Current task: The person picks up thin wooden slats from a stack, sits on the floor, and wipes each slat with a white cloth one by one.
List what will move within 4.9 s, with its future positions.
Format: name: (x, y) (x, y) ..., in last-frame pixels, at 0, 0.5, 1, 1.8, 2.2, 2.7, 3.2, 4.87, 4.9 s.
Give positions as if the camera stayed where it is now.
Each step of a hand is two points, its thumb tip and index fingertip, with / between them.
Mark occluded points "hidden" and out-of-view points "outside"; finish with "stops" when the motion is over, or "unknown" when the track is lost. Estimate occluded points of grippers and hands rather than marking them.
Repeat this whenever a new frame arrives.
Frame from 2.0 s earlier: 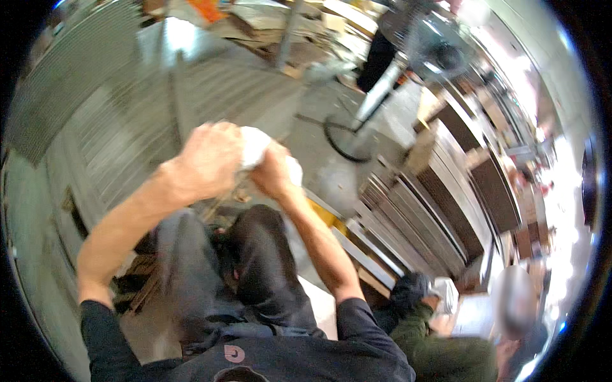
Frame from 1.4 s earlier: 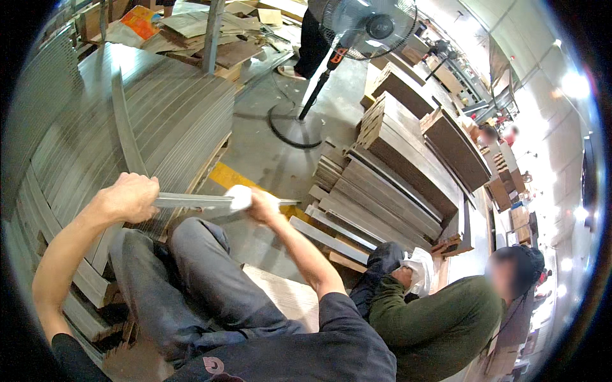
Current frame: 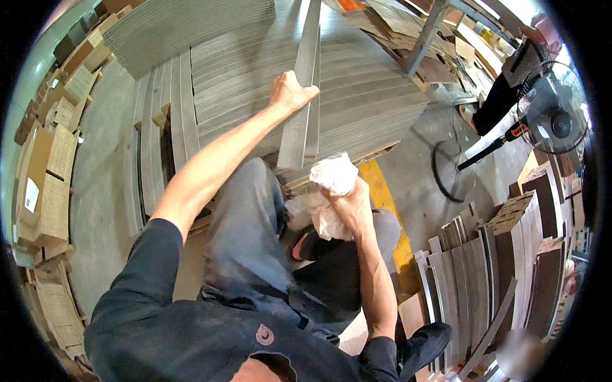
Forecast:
white cloth: (334, 180) (319, 188) (312, 196) (418, 241) (414, 265) (393, 174) (428, 157) (432, 201) (423, 198)
thin grey wooden slat: (304, 81) (313, 85) (311, 90) (329, 105) stops
thin grey wooden slat: hidden (432, 282) (432, 282) (432, 282) (432, 299) (432, 235) (410, 144) (343, 94) (343, 92)
left hand: (314, 92)/(296, 87) (322, 96)/(305, 95) (321, 96)/(304, 92) (323, 68)/(321, 51) (322, 92)/(327, 79) (363, 152)/(373, 130) (391, 147)/(397, 130) (342, 58)/(350, 49) (345, 54)/(352, 48)
right hand: (323, 187)/(325, 172) (317, 198)/(322, 181) (321, 208)/(324, 197) (412, 242)/(416, 237) (414, 273)/(424, 263) (390, 189)/(401, 180) (430, 143)/(433, 137) (427, 210)/(429, 195) (421, 205)/(424, 189)

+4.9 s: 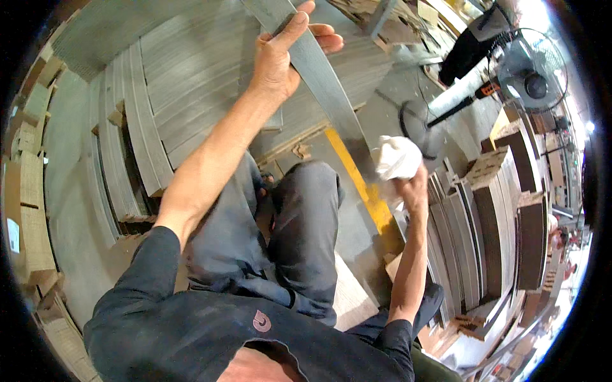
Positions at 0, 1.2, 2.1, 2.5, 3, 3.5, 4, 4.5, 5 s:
white cloth: (398, 159) (323, 158) (317, 162) (384, 167) (395, 218) (411, 206) (426, 66) (410, 75) (407, 101)
thin grey wooden slat: (306, 55) (269, 52) (264, 57) (267, 45) stops
thin grey wooden slat: hidden hidden (420, 237) (420, 237) (420, 237) (416, 226) (421, 130) (335, 70) (396, 109)
left hand: (305, 17)/(311, 11) (281, 50)/(267, 47) (278, 48)/(260, 43) (266, 31)/(256, 15) (284, 98)/(293, 84) (292, 108)/(302, 94) (407, 172)/(421, 142) (379, 105)/(363, 84) (372, 135)/(376, 115)
right hand: (396, 166)/(398, 149) (314, 163)/(318, 152) (312, 168)/(315, 157) (378, 171)/(389, 159) (395, 230)/(403, 223) (414, 215)/(417, 210) (418, 78)/(412, 49) (412, 88)/(405, 70) (391, 95)/(394, 91)

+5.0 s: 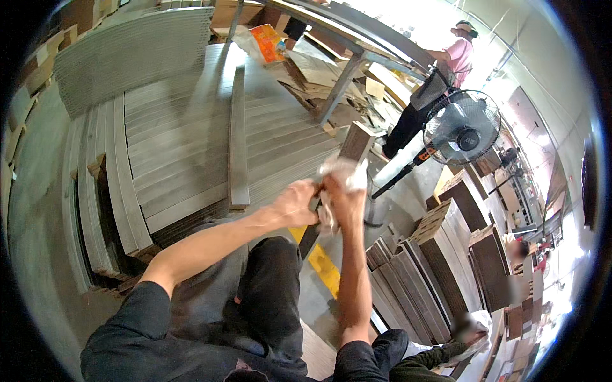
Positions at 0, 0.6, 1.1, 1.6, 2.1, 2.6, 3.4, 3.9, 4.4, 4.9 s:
white cloth: (343, 180) (322, 217) (365, 220) (356, 202) (267, 196) (267, 198) (337, 240) (359, 284) (350, 226) (367, 166)
thin grey wooden slat: (330, 191) (285, 143) (241, 202) (179, 171) (224, 124) (226, 133) (232, 138) stops
thin grey wooden slat: hidden hidden hidden hidden (368, 302) (368, 302) (368, 302) (364, 277) (357, 244) (347, 201)
left hand: (316, 210)/(319, 193) (281, 183)/(291, 162) (138, 179)/(156, 159) (179, 203)/(177, 188) (236, 137)/(217, 133) (232, 149)/(216, 145) (258, 151)/(260, 133) (256, 169)/(265, 159) (294, 206)/(299, 181) (351, 235)/(360, 202)
right hand: (330, 176)/(333, 172) (312, 216)/(315, 207) (362, 223)/(365, 215) (347, 200)/(351, 189) (256, 201)/(259, 187) (257, 205)/(259, 193) (331, 239)/(336, 236) (361, 290)/(366, 288) (343, 230)/(346, 218) (350, 175)/(359, 153)

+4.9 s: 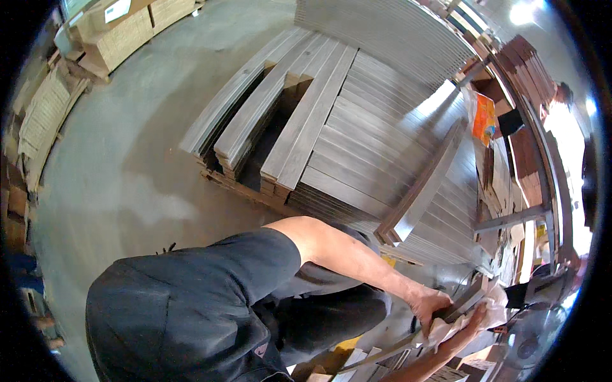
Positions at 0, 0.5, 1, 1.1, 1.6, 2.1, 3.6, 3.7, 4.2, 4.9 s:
white cloth: (483, 310) (476, 315) (476, 307) (473, 318) (434, 324) (371, 339) (412, 273) (409, 270) stops
thin grey wooden slat: (445, 317) (449, 292) (424, 322) (418, 330) (419, 327) (381, 305) (450, 186) (447, 180) (439, 179) (445, 188)
left hand: (422, 343)/(451, 328) (448, 306)/(462, 286) (434, 327)/(450, 310) (437, 319)/(448, 308) (478, 313)/(490, 288) (447, 277)/(462, 274) (438, 208)/(425, 192) (435, 204)/(421, 186) (423, 205)/(411, 186) (418, 207)/(417, 176)
right hand: (470, 306)/(488, 295) (475, 305)/(488, 299) (460, 300)/(473, 292) (464, 308)/(476, 303) (417, 308)/(429, 310) (362, 333)/(374, 332) (400, 264)/(423, 256) (396, 262)/(416, 254) (393, 262)/(406, 255) (400, 263)/(407, 258)

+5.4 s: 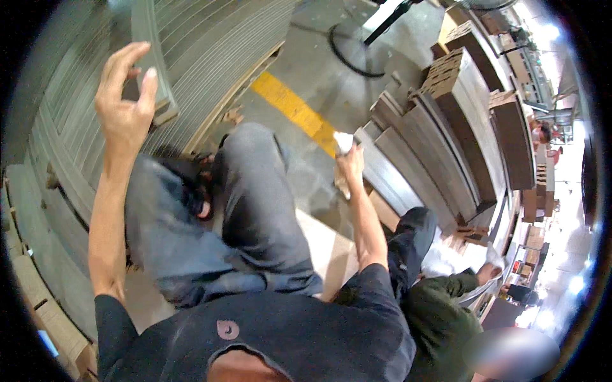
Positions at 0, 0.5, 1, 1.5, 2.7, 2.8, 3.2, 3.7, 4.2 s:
white cloth: (343, 145) (343, 154) (229, 1) (334, 40) outside outside (301, 108) (223, 76) (362, 58)
thin grey wooden slat: (378, 186) (377, 181) (357, 163) (235, 71) (296, 50) (296, 65) (297, 87) (184, 91) (156, 126)
left hand: (147, 69)/(148, 43) (153, 75)/(159, 51) (260, 85)/(260, 47) (255, 53)/(239, 27) (312, 93)/(311, 73) (308, 92)/(309, 75) (265, 104)/(268, 87) (102, 130)/(114, 53) (42, 216)/(39, 195)
right hand: (338, 153)/(350, 144) (341, 156)/(346, 148) (217, 22)/outside (347, 34)/(348, 24) outside outside (273, 99)/(290, 65) (232, 88)/(226, 76) (366, 66)/(367, 54)

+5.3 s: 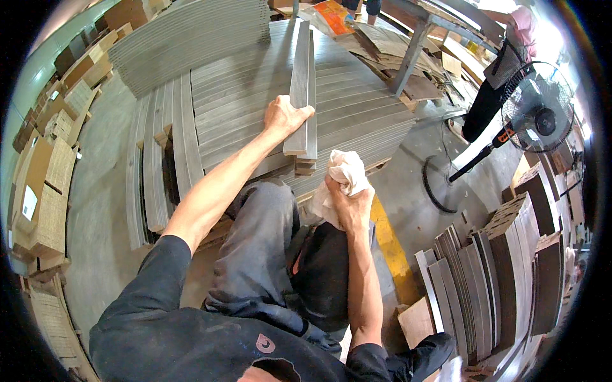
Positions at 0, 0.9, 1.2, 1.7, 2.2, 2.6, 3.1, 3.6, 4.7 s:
white cloth: (345, 178) (353, 172) (382, 199) (402, 274) (399, 249) (340, 174) (407, 168) (398, 232) (434, 208)
thin grey wooden slat: (299, 91) (302, 99) (297, 131) stops
thin grey wooden slat: (430, 291) (430, 291) (430, 291) (430, 291) (416, 225) (395, 214) (389, 206) (360, 187) (295, 125)
left hand: (309, 111)/(293, 111) (319, 113)/(298, 106) (303, 101)/(296, 80) (291, 143)/(301, 128) (318, 154)/(330, 142) (367, 135)/(368, 133) (367, 136)/(366, 151) (317, 112)/(320, 120) (269, 100)/(269, 90)
right hand: (330, 178)/(339, 163) (331, 173)/(338, 159) (385, 191)/(390, 185) (419, 276)/(415, 271) (415, 252)/(409, 246) (371, 164)/(372, 160) (374, 181)/(391, 163) (387, 234)/(395, 219) (416, 215)/(423, 202)

